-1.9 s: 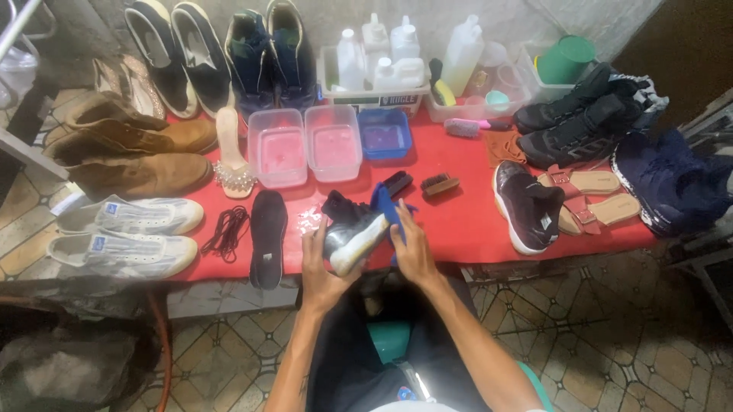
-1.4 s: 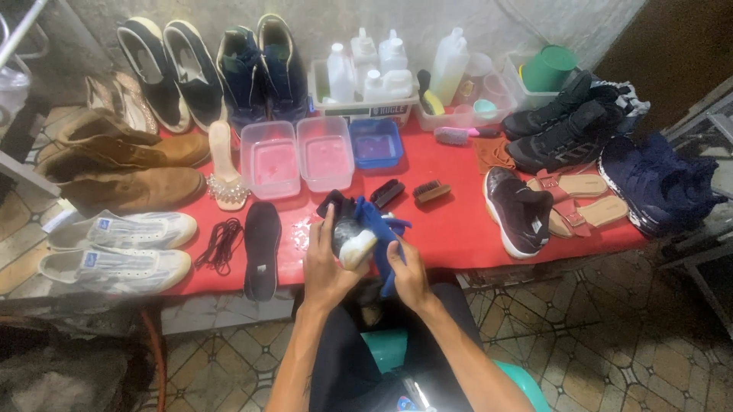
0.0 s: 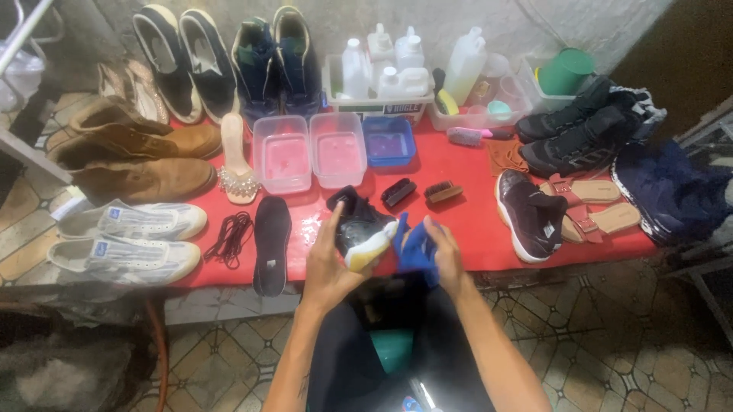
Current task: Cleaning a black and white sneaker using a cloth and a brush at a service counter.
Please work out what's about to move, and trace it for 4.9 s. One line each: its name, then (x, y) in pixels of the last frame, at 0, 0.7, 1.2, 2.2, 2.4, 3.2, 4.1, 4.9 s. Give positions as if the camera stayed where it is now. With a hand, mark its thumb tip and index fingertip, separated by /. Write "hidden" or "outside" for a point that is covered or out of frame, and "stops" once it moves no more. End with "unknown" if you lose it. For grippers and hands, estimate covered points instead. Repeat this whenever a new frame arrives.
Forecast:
blue cloth: (417, 251) (420, 234) (387, 230) (391, 237) (391, 235) (397, 261) (395, 231) (417, 225)
right hand: (419, 220)/(400, 231) (436, 225)/(423, 214) (396, 245)/(386, 223) (395, 238)/(388, 222) (395, 244)/(385, 225) (411, 253)/(400, 240) (389, 236)/(386, 221) (418, 227)/(417, 220)

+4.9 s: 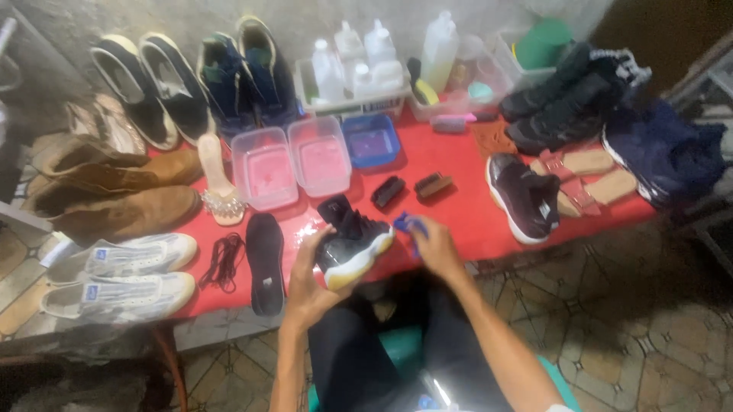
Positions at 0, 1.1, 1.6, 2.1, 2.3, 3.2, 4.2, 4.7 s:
black and white sneaker: (353, 245) (345, 248) (346, 248) (338, 246) (337, 249) (334, 249) (346, 250) (346, 240)
blue cloth: (409, 228) (380, 264) (409, 234) (376, 247) (371, 252) (396, 252) (382, 255) (352, 280)
left hand: (359, 285)/(331, 230) (359, 280)/(325, 228) (357, 283)/(325, 230) (361, 274)/(316, 226) (363, 276)/(319, 227) (348, 277)/(303, 228) (364, 285)/(328, 229) (347, 278)/(327, 234)
right hand: (410, 230)/(408, 222) (390, 262)/(369, 253) (407, 225)/(415, 219) (371, 263)/(366, 243) (367, 267)/(359, 246) (407, 250)/(396, 238) (381, 274)/(374, 248) (362, 307)/(343, 295)

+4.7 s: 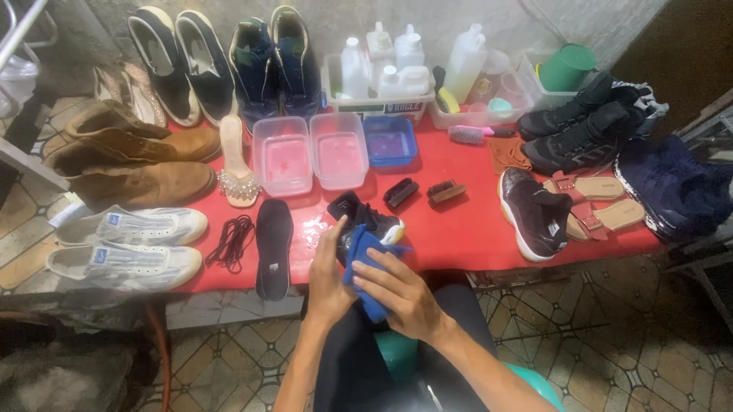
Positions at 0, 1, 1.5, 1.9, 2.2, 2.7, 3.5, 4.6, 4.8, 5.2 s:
black and white sneaker: (364, 227) (362, 234) (363, 242) (368, 244) (372, 243) (367, 244) (371, 240) (361, 243) (366, 245) (358, 258)
blue cloth: (366, 265) (371, 265) (401, 241) (422, 233) (407, 240) (434, 263) (405, 246) (400, 238) (413, 238) (439, 236)
left hand: (361, 264)/(346, 218) (366, 281)/(348, 219) (374, 277)/(347, 218) (368, 282)/(351, 224) (374, 282)/(362, 227) (363, 280)/(350, 230) (376, 277)/(360, 225) (362, 280)/(343, 224) (357, 285)/(344, 228) (336, 299)/(328, 254)
right hand: (374, 293)/(357, 279) (373, 283)/(363, 266) (413, 249)/(403, 236) (415, 229)/(413, 236) (403, 253)/(401, 235) (449, 244)/(445, 252) (400, 259)/(401, 238) (407, 244)/(391, 232) (422, 242)/(405, 227) (457, 219)/(448, 223)

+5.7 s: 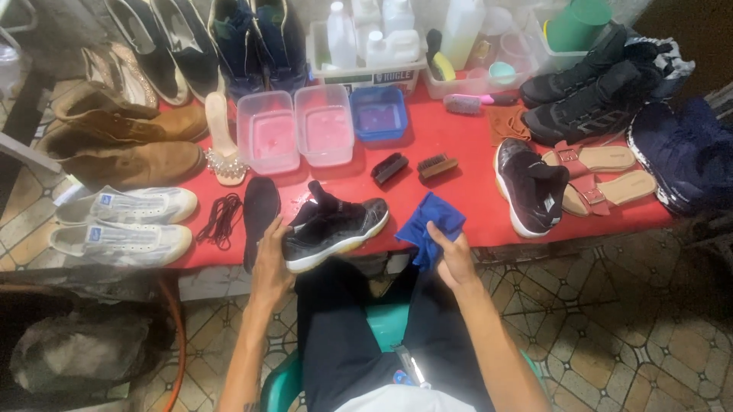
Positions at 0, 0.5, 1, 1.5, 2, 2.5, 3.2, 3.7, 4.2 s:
black and white sneaker: (334, 229) (336, 228) (321, 222) (312, 221) (323, 216) (331, 220) (329, 216) (340, 205) (327, 192)
blue cloth: (429, 225) (413, 203) (355, 197) (351, 206) (344, 271) (398, 178) (391, 222) (472, 201) (482, 140)
left hand: (298, 267)/(291, 228) (286, 258)/(289, 229) (300, 265)/(287, 225) (301, 266)/(285, 224) (304, 268)/(284, 226) (314, 270)/(296, 226) (332, 251)/(304, 200) (353, 232)/(326, 171) (342, 215)/(315, 168)
right hand: (425, 223)/(432, 208) (404, 204)/(408, 197) (347, 239)/(350, 189) (347, 226)/(338, 202) (335, 266)/(328, 248) (396, 193)/(397, 183) (407, 218)/(395, 209) (494, 182)/(486, 181) (482, 130)/(501, 127)

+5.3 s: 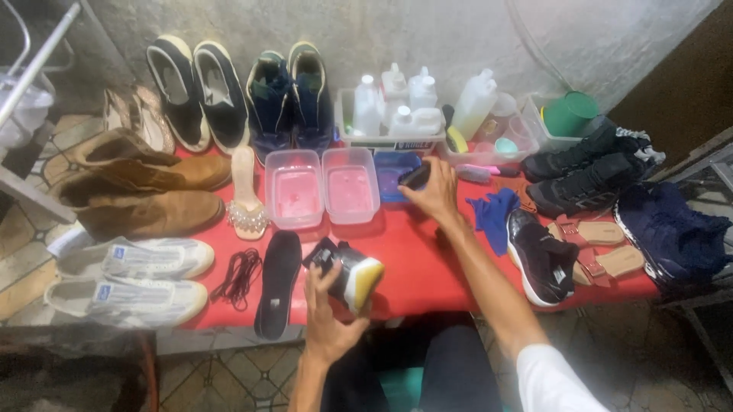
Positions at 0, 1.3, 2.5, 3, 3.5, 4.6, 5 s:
black and white sneaker: (347, 275) (364, 283) (390, 269) (372, 283) (366, 276) stops
black shoe brush: (415, 177) (444, 265) (448, 265) (455, 282) (444, 262) (433, 264) (429, 259)
left hand: (369, 311)/(336, 266) (383, 307)/(347, 273) (410, 259)/(397, 246) (418, 248)/(408, 248) (410, 244)/(407, 228) (380, 291)/(380, 252) (384, 284)/(395, 255)
right hand: (400, 189)/(422, 161) (467, 256)/(447, 253) (432, 295)/(458, 249) (441, 296)/(464, 265) (429, 274)/(443, 252) (415, 273)/(431, 253) (412, 272)/(425, 248)

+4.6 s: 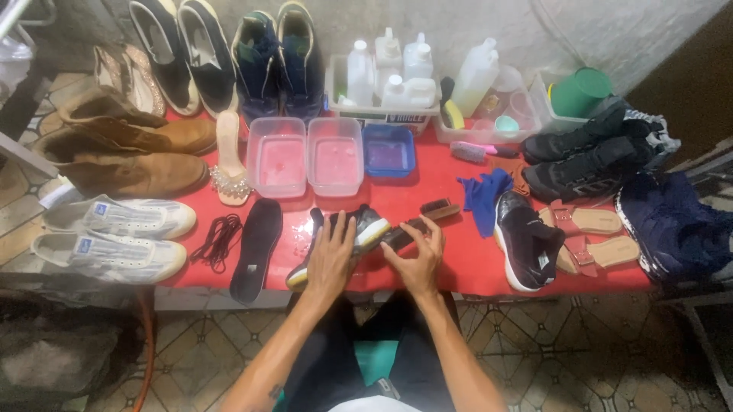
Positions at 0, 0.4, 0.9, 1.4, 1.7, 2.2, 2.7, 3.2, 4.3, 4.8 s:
left hand: (351, 258)/(352, 219) (354, 251)/(365, 223) (355, 245)/(365, 225) (355, 249)/(366, 225) (353, 255)/(364, 227) (351, 267)/(350, 233) (354, 265)/(353, 235) (353, 261)/(364, 231) (340, 274)/(344, 236) (337, 269)/(344, 238)
right hand: (384, 243)/(402, 223) (382, 241)/(397, 217) (376, 247)/(388, 223) (387, 238)/(398, 219) (403, 228)/(406, 218) (395, 232)/(399, 218) (393, 236)/(397, 222) (383, 245)/(395, 223) (371, 250)/(379, 227) (382, 242)/(391, 218)

